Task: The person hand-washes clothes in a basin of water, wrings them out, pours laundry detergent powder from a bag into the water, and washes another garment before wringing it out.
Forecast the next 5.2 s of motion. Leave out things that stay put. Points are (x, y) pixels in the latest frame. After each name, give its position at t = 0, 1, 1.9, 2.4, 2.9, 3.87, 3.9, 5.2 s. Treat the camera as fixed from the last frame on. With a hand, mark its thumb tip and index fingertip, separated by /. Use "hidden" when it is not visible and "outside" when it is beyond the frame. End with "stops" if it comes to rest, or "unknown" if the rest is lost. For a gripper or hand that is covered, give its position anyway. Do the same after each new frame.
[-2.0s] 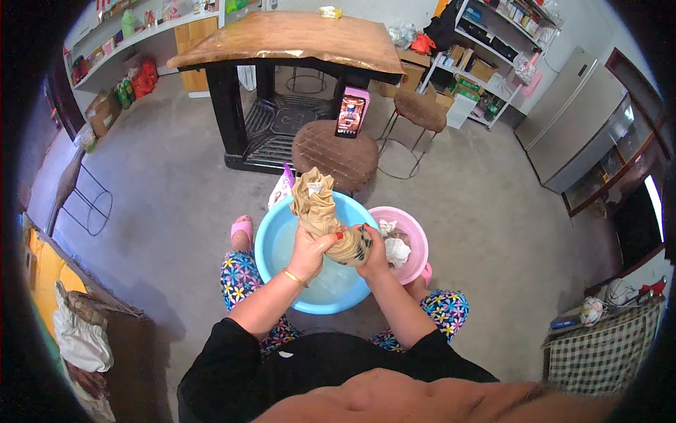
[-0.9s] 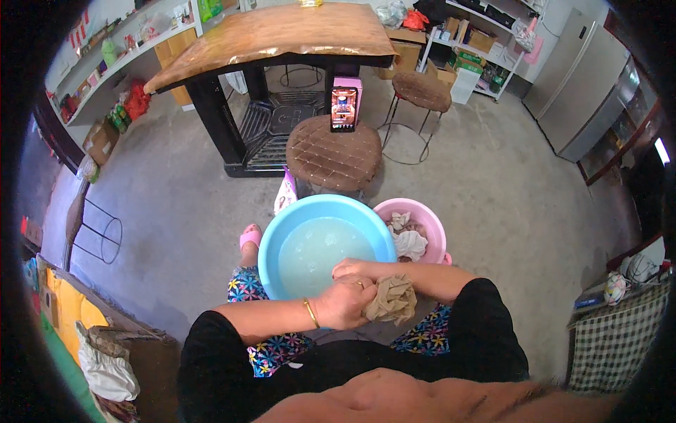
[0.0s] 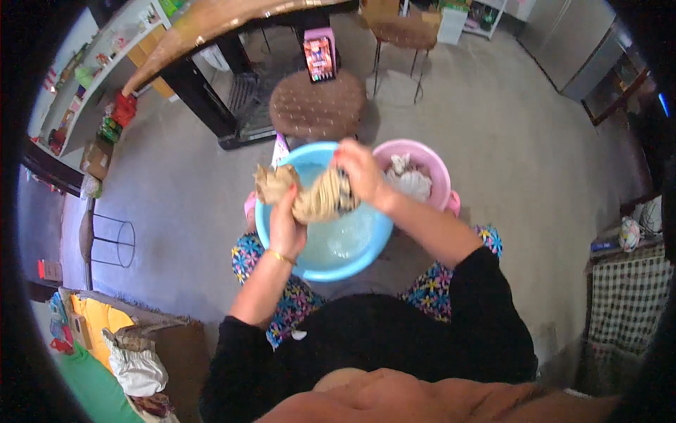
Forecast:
tan garment with dark print: (315, 196) (411, 190) stops
left hand: (295, 190)/(301, 180) (235, 204)/(246, 198) (164, 342)/(165, 335) (144, 376)/(143, 391) (146, 393)/(145, 406) (138, 402)/(136, 396) (135, 402)/(132, 396) unknown
right hand: (340, 158)/(339, 163) (430, 161)/(429, 162) (345, 207)/(340, 193) (345, 206)/(343, 188) (346, 200)/(343, 182) (352, 189)/(350, 176) (351, 189)/(349, 177) (330, 181)/(328, 167)

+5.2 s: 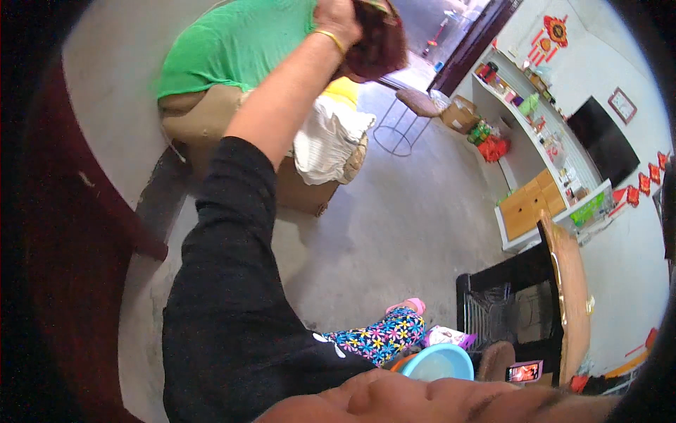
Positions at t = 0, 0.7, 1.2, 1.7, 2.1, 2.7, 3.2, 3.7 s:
purple floral garment: (375, 44) (487, 206) (519, 268) (548, 347) (508, 381) (457, 381) (466, 387) (471, 399)
left hand: outside (528, 76)/(532, 68) (588, 152)/(591, 140) (619, 273)/(623, 266) (563, 330)/(569, 333) (488, 355)/(491, 359) (488, 366)/(488, 373) (492, 371)/(493, 371)
right hand: (428, 377)/(436, 374) (429, 339)/(436, 331) (441, 348)/(445, 342) (472, 364)/(460, 354) (498, 380)/(500, 362) (460, 406)/(466, 397) (469, 394)/(489, 389) (493, 408)/(496, 401)

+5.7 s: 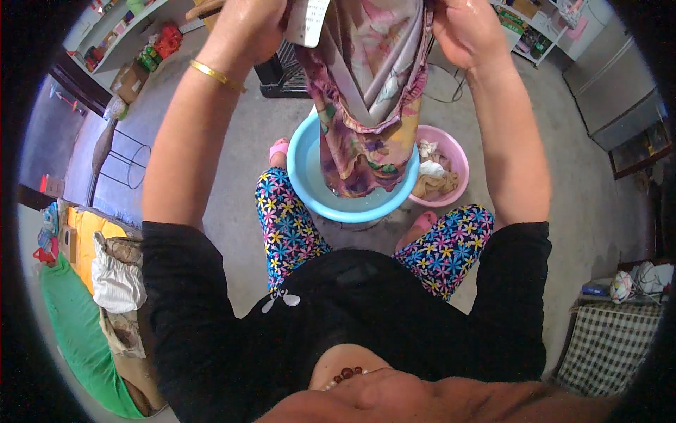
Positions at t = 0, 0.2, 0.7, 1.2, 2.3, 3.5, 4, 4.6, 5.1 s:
purple floral garment: (367, 106) (362, 110) (371, 117) (376, 134) (347, 150) (347, 155) (350, 157) (353, 161) (353, 171)
white paper clothing tag: (309, 21) (309, 21) (309, 21) (309, 21) (365, 117) hidden hidden (411, 144) (405, 155)
left hand: outside (316, 17)/(326, 8) (338, 59)/(345, 62) (338, 75)/(358, 71) (341, 83)/(352, 62) (360, 112)/(369, 110) (361, 112)/(368, 113) (354, 123)/(368, 116) (375, 133)/(376, 145)
right hand: outside (415, 4)/outside (413, 24)/(399, 17) (399, 61)/(391, 57) (364, 114)/(367, 93) (383, 101)/(383, 102) (378, 122)/(381, 118) (390, 109)/(391, 116) (390, 116)/(386, 117)

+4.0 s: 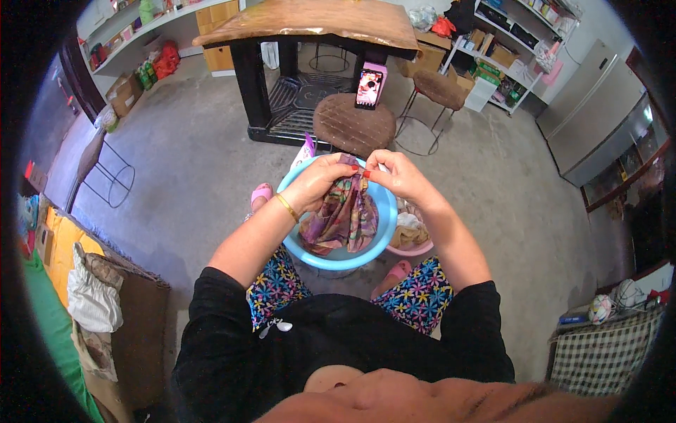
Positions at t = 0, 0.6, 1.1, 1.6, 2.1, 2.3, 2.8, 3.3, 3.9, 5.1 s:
purple floral garment: (341, 209) (343, 212) (344, 222) (348, 234) (362, 219) (358, 224) (349, 223) (345, 226) (368, 225) (357, 194)
white paper clothing tag: hidden (399, 201) (395, 209) (404, 231) (436, 257) (496, 207) (477, 305) (445, 328) stops
left hand: (354, 168)/(359, 170) (346, 178)/(359, 172) (365, 188)/(366, 199) (370, 210)/(372, 220) (372, 234)/(368, 243) (358, 201)/(353, 215) (349, 173)/(353, 183) (346, 181)/(348, 191) (377, 210)/(380, 215) (362, 260)/(377, 256)
right hand: (367, 178)/(369, 175) (379, 168)/(380, 174) (380, 174)/(376, 175) (389, 189)/(396, 202) (429, 215)/(433, 225) (487, 193)/(487, 202) (487, 285)/(484, 291) (462, 276)/(462, 279) (401, 215)/(400, 208) (442, 245)/(434, 242)

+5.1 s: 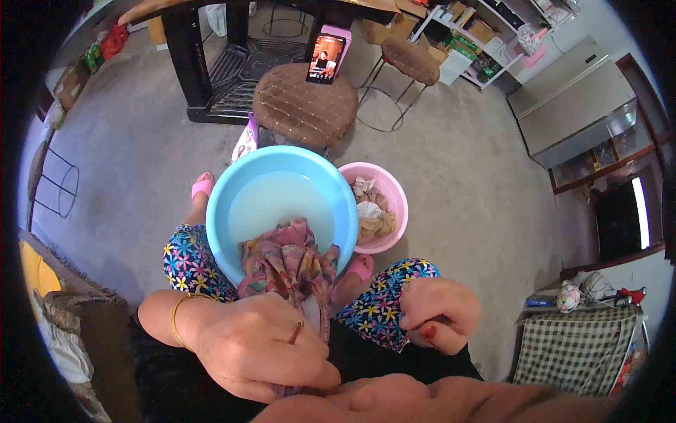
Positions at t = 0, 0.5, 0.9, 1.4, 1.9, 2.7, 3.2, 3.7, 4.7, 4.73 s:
purple floral garment: (290, 273) (296, 267) (299, 264) (301, 261) (308, 263) (325, 274) (321, 280) (321, 282) (299, 267) (299, 268)
left hand: (306, 398)/(327, 381) (313, 396)/(333, 376) (316, 392)/(333, 373) (324, 383)/(334, 370) (325, 380)/(337, 370) (324, 264)/(331, 265) (323, 212)/(330, 222) (335, 207)/(339, 217) (302, 202)/(316, 202) (298, 203)/(313, 203)
right hand: (420, 331)/(408, 326) (414, 316)/(405, 310) (412, 315)/(402, 309) (414, 314)/(399, 309) (404, 316)/(400, 309) (413, 378)/(386, 374) (420, 413)/(414, 421) (458, 308)/(457, 308) (311, 228)/(317, 193) (313, 225)/(316, 195)

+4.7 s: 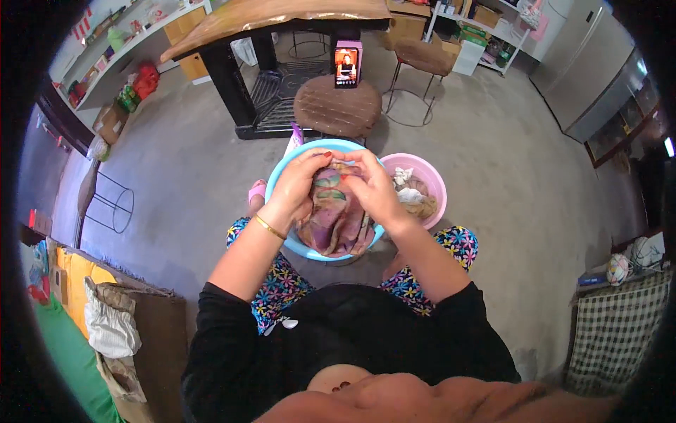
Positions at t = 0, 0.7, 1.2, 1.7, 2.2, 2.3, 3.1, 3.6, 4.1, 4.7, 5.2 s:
left hand: (330, 158)/(342, 159) (332, 192)/(336, 172) (320, 171)/(329, 169) (319, 173)/(329, 169) (328, 182)/(331, 173) (325, 179)/(330, 175) (320, 173)/(332, 169) (322, 174)/(333, 170) (327, 174)/(339, 170) (324, 172)/(333, 168) (323, 160)/(334, 157)
right hand: (345, 178)/(345, 156) (353, 159)/(348, 173) (353, 163)/(344, 169) (350, 164)/(343, 168) (343, 164)/(344, 174) (343, 165)/(344, 174) (338, 177)/(337, 169) (341, 175)/(340, 171) (353, 172)/(352, 170) (392, 161)/(391, 159) (495, 218)/(497, 213)

